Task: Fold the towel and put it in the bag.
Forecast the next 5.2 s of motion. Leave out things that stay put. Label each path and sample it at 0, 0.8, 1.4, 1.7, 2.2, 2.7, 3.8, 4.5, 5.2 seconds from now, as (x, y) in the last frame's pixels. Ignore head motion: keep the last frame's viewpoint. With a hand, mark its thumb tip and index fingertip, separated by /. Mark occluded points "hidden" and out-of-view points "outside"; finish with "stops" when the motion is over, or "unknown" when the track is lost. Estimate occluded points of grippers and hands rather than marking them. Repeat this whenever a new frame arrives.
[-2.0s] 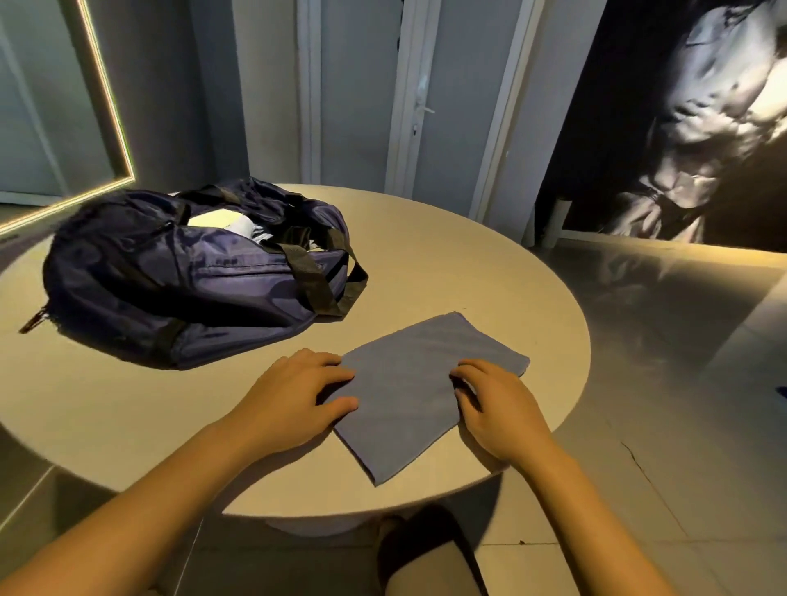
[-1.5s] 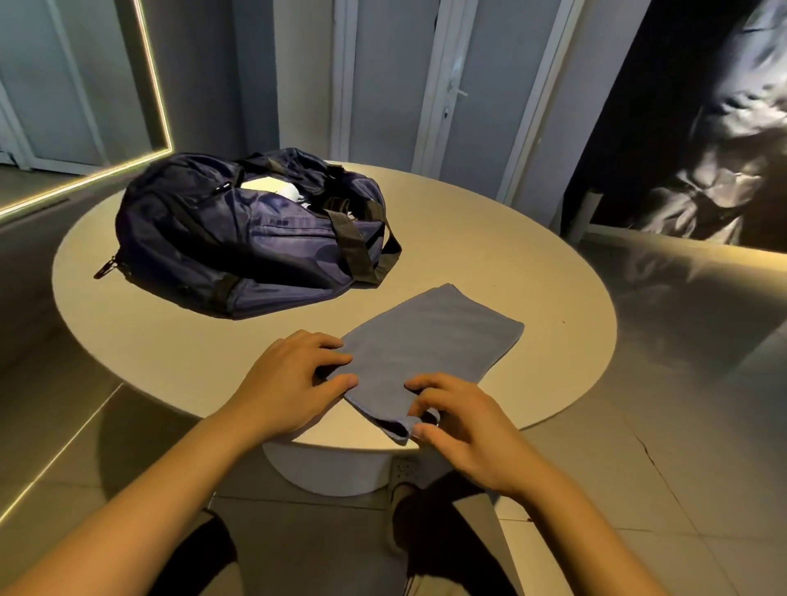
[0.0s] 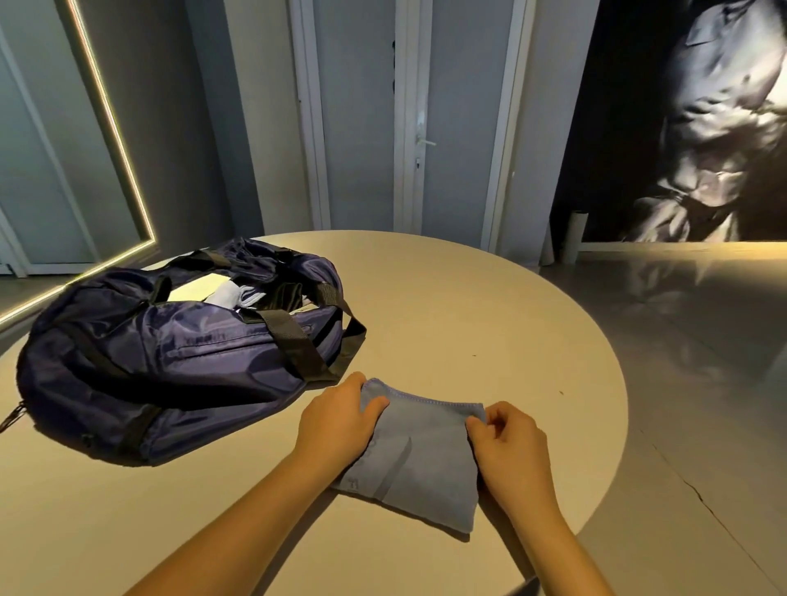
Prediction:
blue-gray towel: (416, 457) (409, 468) (391, 377) (382, 474) (381, 482) (389, 456) (414, 451) (411, 464) (312, 432)
left hand: (386, 391)/(368, 389) (414, 428)/(414, 401) (344, 364)/(333, 354) (334, 508)/(324, 488) (322, 482)/(317, 485) (336, 412)/(336, 419) (412, 458)/(416, 421) (385, 482)/(390, 436) (289, 449)/(294, 401)
right hand: (476, 418)/(482, 439) (444, 397)/(437, 388) (439, 350)/(429, 349) (439, 494)/(443, 494) (435, 508)/(435, 508) (439, 426)/(437, 442) (449, 415)/(461, 408) (418, 476)/(426, 454) (324, 424)/(340, 392)

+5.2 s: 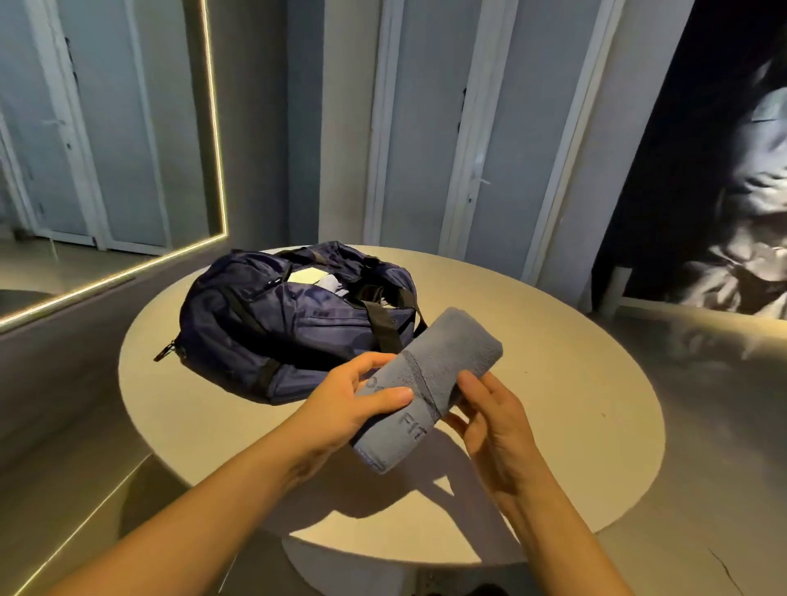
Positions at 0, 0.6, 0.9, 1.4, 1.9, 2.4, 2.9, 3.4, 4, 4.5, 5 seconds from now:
blue-gray towel: (427, 385) (419, 338) (399, 318) (375, 298) (393, 345) (341, 299) (342, 317) (370, 293) (383, 298) stops
navy duffel bag: (295, 320) (295, 320) (304, 320) (283, 358) (284, 386) (280, 390) (285, 391) (295, 389) (286, 390) (292, 387) (293, 382)
left hand: (413, 392)/(408, 364) (360, 317)/(341, 280) (352, 328)/(333, 303) (326, 380)/(312, 337) (347, 358)/(301, 356) (319, 375)/(302, 371) (315, 382)/(307, 369) (362, 338)/(359, 334) (358, 346)/(359, 335) (370, 340)/(370, 335) (365, 342)/(364, 350)
right hand: (452, 372)/(442, 364) (437, 347)/(436, 358) (428, 335)/(425, 340) (417, 289)/(417, 291) (421, 332)/(442, 360) (385, 303)/(391, 318) (382, 320)/(393, 335) (381, 324)/(400, 338) (420, 333)/(422, 341) (411, 308)/(429, 320) (435, 304)/(437, 318)

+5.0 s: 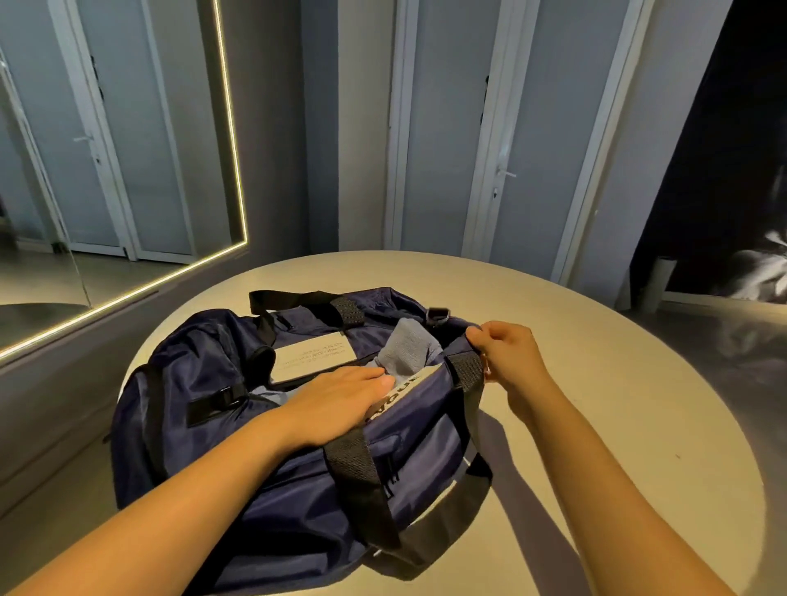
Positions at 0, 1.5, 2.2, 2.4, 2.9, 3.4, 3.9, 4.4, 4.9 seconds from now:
blue-gray towel: (406, 350) (356, 377) (356, 377) (356, 377) (356, 377) (356, 377) (356, 377) hidden hidden
navy duffel bag: (301, 440) (309, 416) (310, 394) (324, 409) (322, 441) (324, 419) (307, 465) (289, 469) (251, 518)
left hand: (387, 381)/(386, 385) (365, 366)/(338, 350) (320, 251)/(311, 268) (334, 271)/(336, 281) (339, 293)/(348, 301) (271, 268)/(269, 282) (296, 389)/(273, 379) (139, 353)/(129, 363) (173, 509)/(173, 428)
right hand: (468, 330)/(472, 348) (476, 335)/(474, 353) (469, 268)/(466, 282) (474, 272)/(477, 292) (455, 361)/(477, 373) (407, 332)/(434, 355) (412, 380)/(437, 409) (405, 379)/(422, 397) (403, 492)/(431, 422)

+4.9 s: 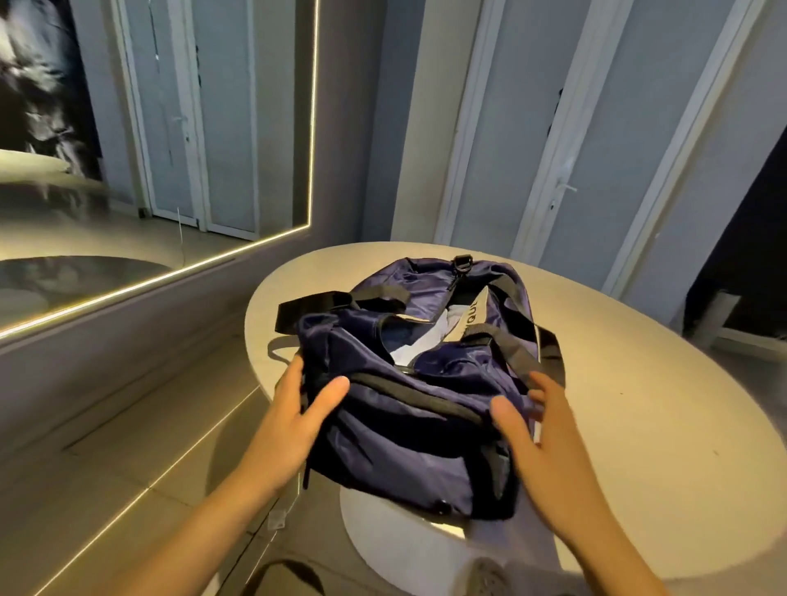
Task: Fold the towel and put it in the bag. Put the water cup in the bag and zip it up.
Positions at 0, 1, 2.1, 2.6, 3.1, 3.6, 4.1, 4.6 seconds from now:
navy duffel bag: (412, 383) (434, 320) (422, 299) stops
left hand: (345, 380)/(322, 341) (396, 315)/(374, 300) outside outside outside outside outside outside
right hand: (499, 399)/(517, 362) (489, 331)/(497, 320) outside unknown

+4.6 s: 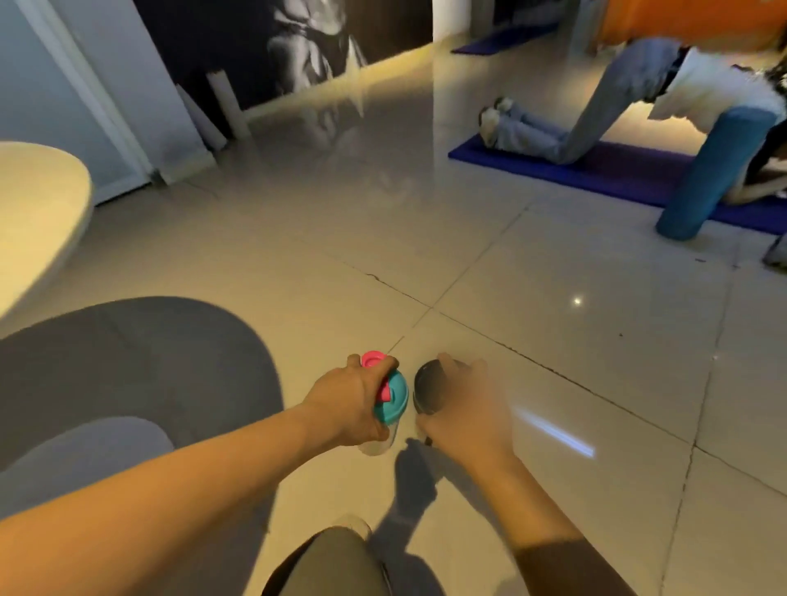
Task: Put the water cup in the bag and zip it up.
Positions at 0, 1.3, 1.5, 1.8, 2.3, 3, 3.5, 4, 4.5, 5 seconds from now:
clear shaker cup with teal and pink lid: (381, 403) outside outside outside outside stops
smoky shaker cup with black lid: (433, 393) outside outside outside outside stops
left hand: (384, 429)/(394, 366) outside outside unknown
right hand: (421, 415)/(440, 356) outside outside outside unknown

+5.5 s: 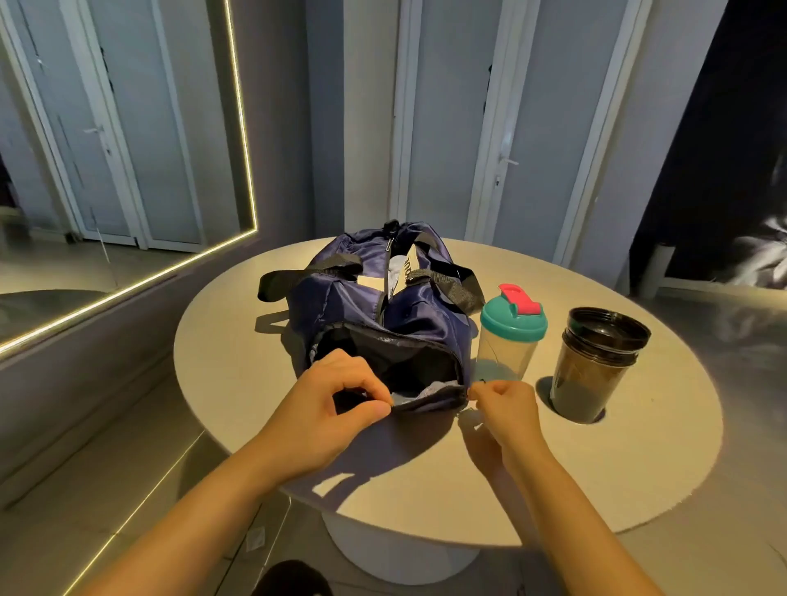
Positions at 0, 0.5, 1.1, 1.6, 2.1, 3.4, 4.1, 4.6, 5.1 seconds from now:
navy duffel bag: (381, 320) (392, 334) (398, 324) stops
clear shaker cup with teal and pink lid: (508, 338) (508, 338) (498, 323) (479, 334) (439, 367) (425, 362) (408, 354) stops
left hand: (388, 403)/(389, 411) (375, 367)/(373, 349) (372, 307)/(368, 311) (413, 280)/(409, 284) (411, 296)/(408, 301) (410, 290)/(408, 291) (409, 288)/(409, 291) (407, 361)/(404, 298) (404, 359)/(405, 300)
right hand: (474, 393)/(484, 407) (495, 377)/(504, 395) (478, 329)/(501, 289) (468, 337)/(506, 271) (403, 374)/(477, 313) (413, 394)/(452, 353) (398, 379)/(438, 350) (389, 395)/(423, 362) (444, 331)/(448, 300)

